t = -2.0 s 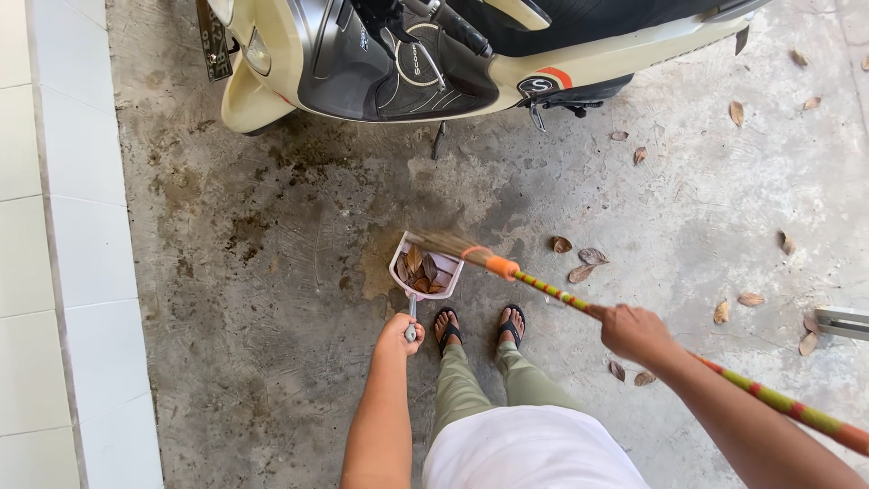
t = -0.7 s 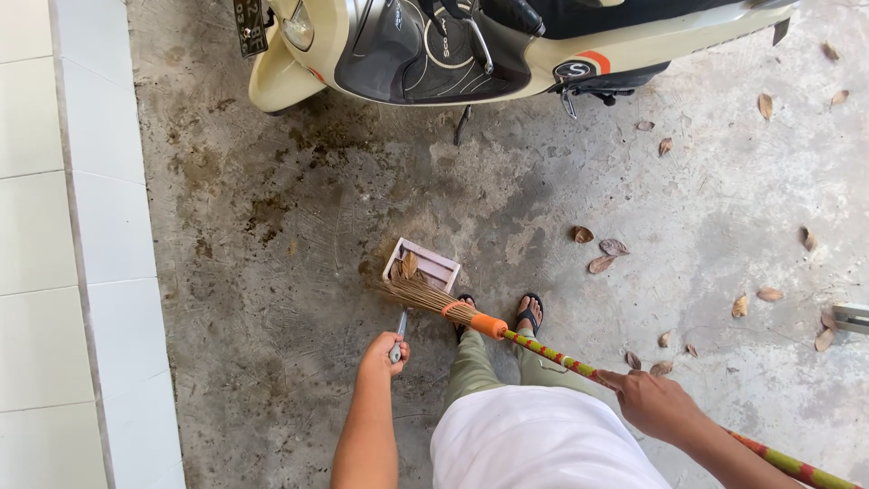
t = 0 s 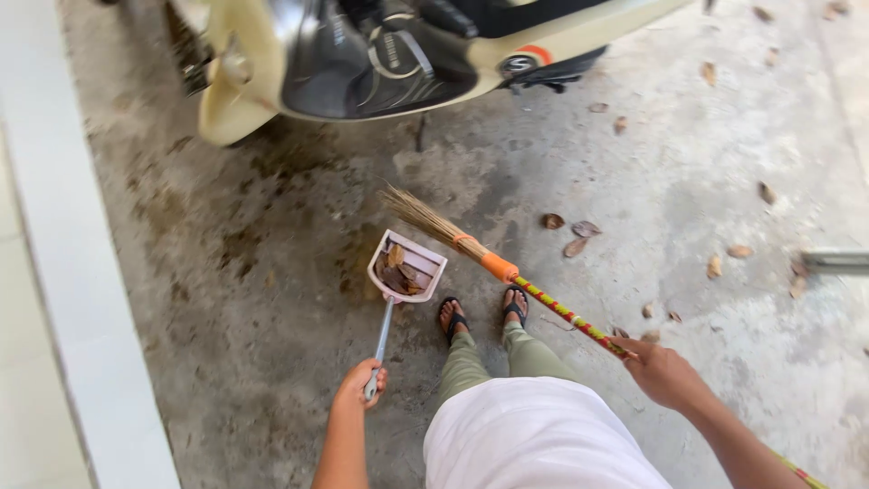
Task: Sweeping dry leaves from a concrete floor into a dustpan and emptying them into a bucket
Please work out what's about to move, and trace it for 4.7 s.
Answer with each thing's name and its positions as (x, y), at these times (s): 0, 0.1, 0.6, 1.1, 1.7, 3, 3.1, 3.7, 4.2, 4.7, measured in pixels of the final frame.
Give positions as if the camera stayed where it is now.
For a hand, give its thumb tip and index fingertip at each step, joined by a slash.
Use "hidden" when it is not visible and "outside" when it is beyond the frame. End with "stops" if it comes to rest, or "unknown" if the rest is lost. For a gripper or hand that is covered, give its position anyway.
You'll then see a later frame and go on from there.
stick broom with red and yellow handle: (500, 268) (526, 268) (709, 279) (674, 276) (678, 297) (692, 364) (702, 384) (783, 478) (709, 443) (815, 469)
pink long-handled dustpan: (405, 270) (423, 258) (536, 239) (560, 236) (566, 233) (627, 261) (645, 274) (683, 346) (694, 352) (686, 346)
pile of dry brown leaves: (398, 273) (416, 260) (528, 236) (555, 233) (560, 227) (624, 257) (641, 269) (681, 341) (696, 347) (687, 341)
left hand: (380, 364)/(379, 366) (387, 356)/(384, 346) (482, 288)/(483, 291) (518, 268)/(512, 268) (514, 258)/(509, 259) (557, 265)/(555, 266) (571, 275)/(569, 276) (634, 343)/(631, 341) (640, 341)/(639, 341) (635, 333)/(628, 332)
right hand: (629, 356)/(609, 339) (652, 378)/(623, 357) (775, 404)/(748, 380) (734, 397)/(711, 373) (711, 443)/(694, 421) outside outside outside outside outside

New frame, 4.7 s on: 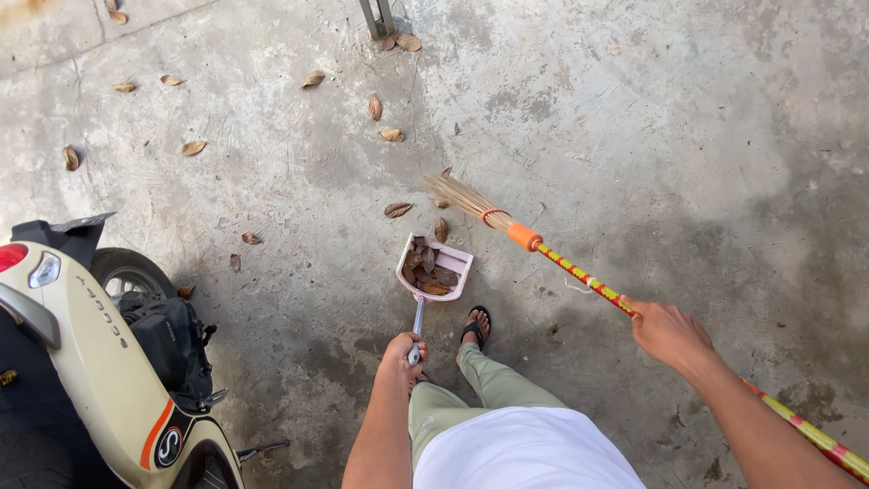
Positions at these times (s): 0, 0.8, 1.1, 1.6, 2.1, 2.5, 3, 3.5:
stick broom with red and yellow handle: (524, 236) (493, 287) (470, 232) (460, 283) (462, 302) (450, 267) (457, 333) (482, 296)
pink long-handled dustpan: (433, 270) (411, 286) (405, 287) (403, 288) (401, 304) (403, 306) (398, 307) (399, 267)
pile of dry brown leaves: (428, 270) (405, 287) (402, 289) (402, 294) (399, 307) (400, 309) (393, 314) (396, 271)
left hand: (417, 339)/(420, 339) (396, 368)/(400, 369) (391, 363)/(396, 363) (396, 359)/(397, 360) (394, 380)/(399, 381) (399, 381)/(401, 384) (398, 392)/(400, 391) (390, 372)/(388, 377)
right hand: (644, 317)/(623, 299) (641, 358)/(617, 341) (596, 292)/(571, 277) (584, 317)/(562, 309) (612, 356)/(589, 343) (566, 302)/(542, 298) (607, 371)/(583, 357) (653, 389)/(624, 363)

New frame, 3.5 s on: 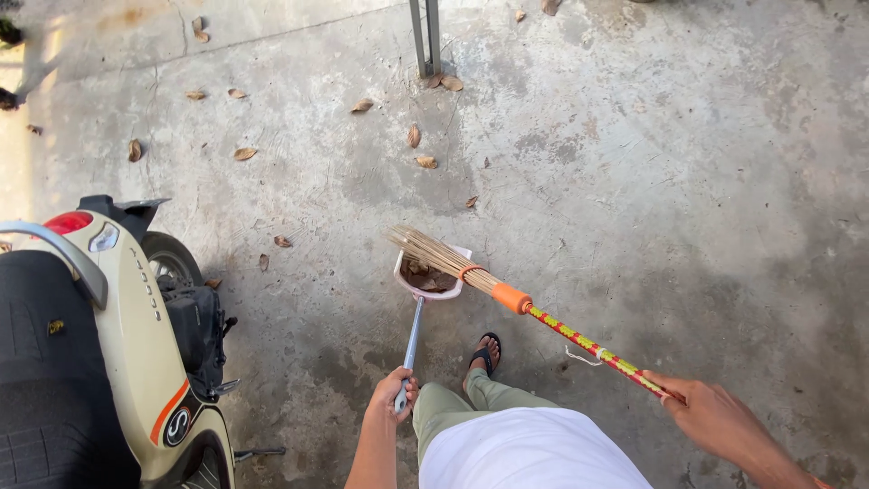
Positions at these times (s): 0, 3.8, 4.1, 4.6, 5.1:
stick broom with red and yellow handle: (512, 297) hidden outside outside outside
pink long-handled dustpan: (430, 272) hidden outside outside outside
pile of dry brown leaves: (428, 276) hidden outside outside outside

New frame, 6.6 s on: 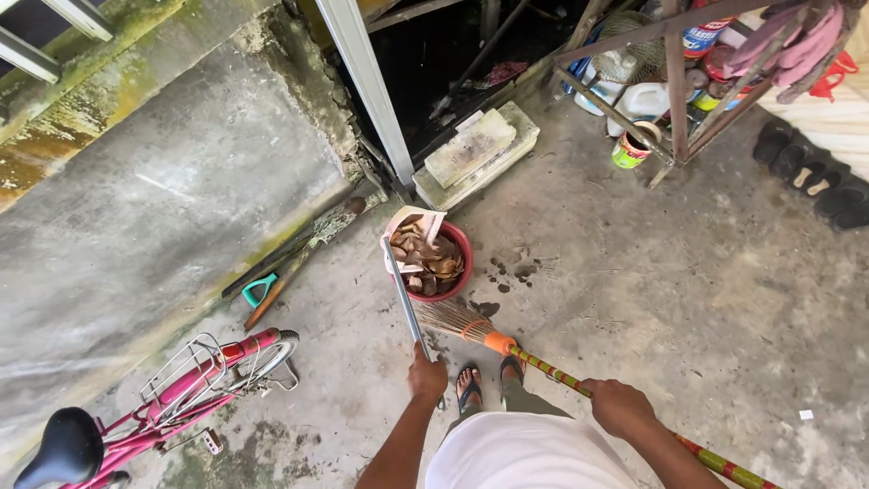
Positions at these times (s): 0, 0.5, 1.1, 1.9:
stick broom with red and yellow handle: (500, 342) (514, 331) (521, 326) (515, 319)
pink long-handled dustpan: (413, 240) (421, 231) (418, 218) (399, 236)
pile of dry brown leaves: (421, 250) (439, 256) stops
left hand: (437, 357)/(416, 340) (442, 390)/(427, 358) (436, 414)/(422, 378) (444, 415)/(423, 390)
right hand: (606, 399)/(580, 388) (626, 367)/(597, 359) (633, 351)/(602, 345) (632, 331)/(602, 331)

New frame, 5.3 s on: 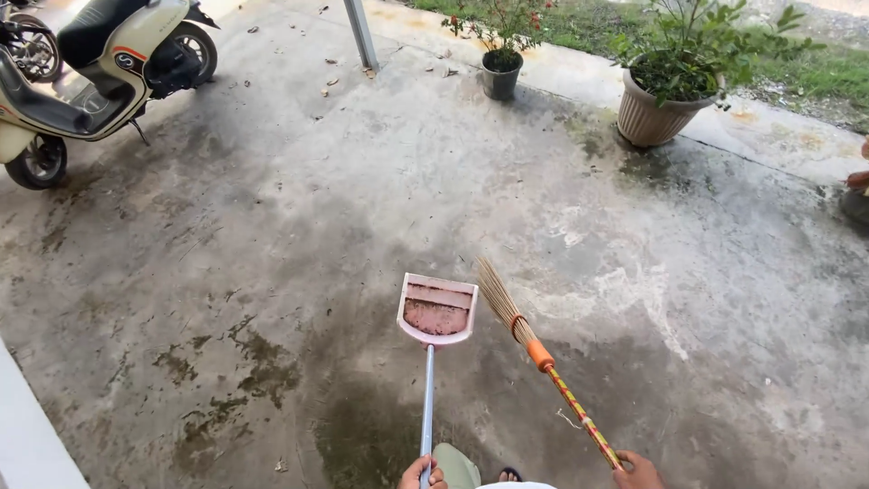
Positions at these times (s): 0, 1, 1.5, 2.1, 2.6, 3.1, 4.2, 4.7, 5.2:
stick broom with red and yellow handle: (539, 355) (485, 131) (458, 66) (452, 37) outside outside outside outside outside
pink long-handled dustpan: (437, 310) (422, 118) (406, 62) outside outside (403, 5) (400, 13) (398, 13) (405, 3)
left hand: (429, 454)/(435, 462) (415, 177)/(420, 179) (403, 112)/(408, 113) (397, 32)/(398, 31) (400, 9)/(399, 8) (400, 14)/(401, 16) (396, 22)/(397, 21) (394, 20)/(395, 22) (402, 9)/(403, 14)
right hand: (616, 469)/(609, 460) (529, 173)/(532, 177) (496, 93)/(498, 98) (484, 60)/(486, 62) outside outside outside outside outside

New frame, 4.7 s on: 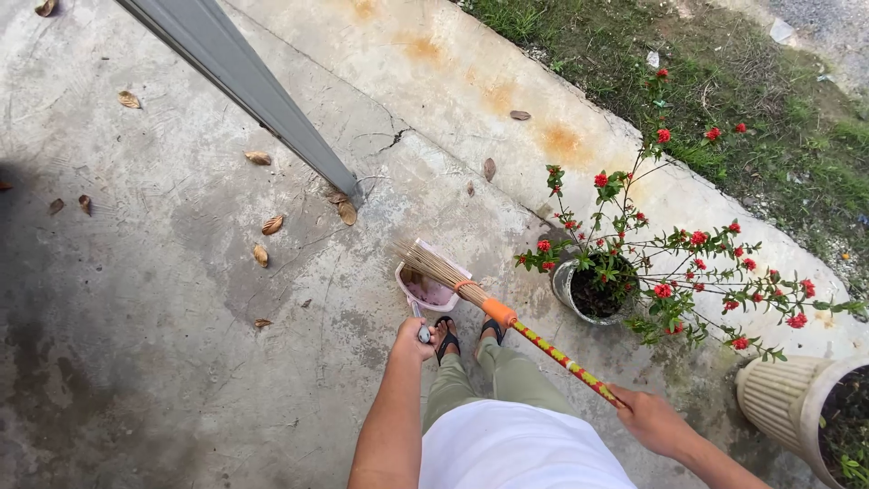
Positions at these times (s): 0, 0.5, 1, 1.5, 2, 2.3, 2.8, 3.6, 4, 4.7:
stick broom with red and yellow handle: (500, 312) (561, 187) (554, 199) (550, 209) (628, 86) (627, 61) (594, 83) (591, 107) (583, 137) (521, 218)
pink long-handled dustpan: (432, 278) (445, 240) (462, 209) (464, 203) (498, 142) (503, 121) (502, 110) (493, 105) (437, 170) (420, 238)
small bunch of dry brown leaves: (414, 276) (428, 238) (446, 204) (450, 198) (482, 140) (488, 118) (487, 107) (480, 107) (425, 175) (408, 243)
left hand: (426, 321)/(427, 318) (443, 281)/(444, 284) (454, 245)/(454, 236) (447, 247)/(446, 247) (476, 192)/(477, 197) (486, 168)/(486, 172) (495, 142)/(492, 147) (454, 190)/(456, 193) (420, 269)/(423, 272) (410, 290)/(409, 287)
right hand: (622, 405)/(606, 386) (643, 300)/(635, 277) (654, 280)/(637, 265) (681, 297)/(661, 281) (706, 193)/(693, 180) (686, 142)/(678, 136) (693, 144)/(680, 141) (696, 211)/(687, 198) (687, 222)/(673, 208) (634, 275)/(618, 263)

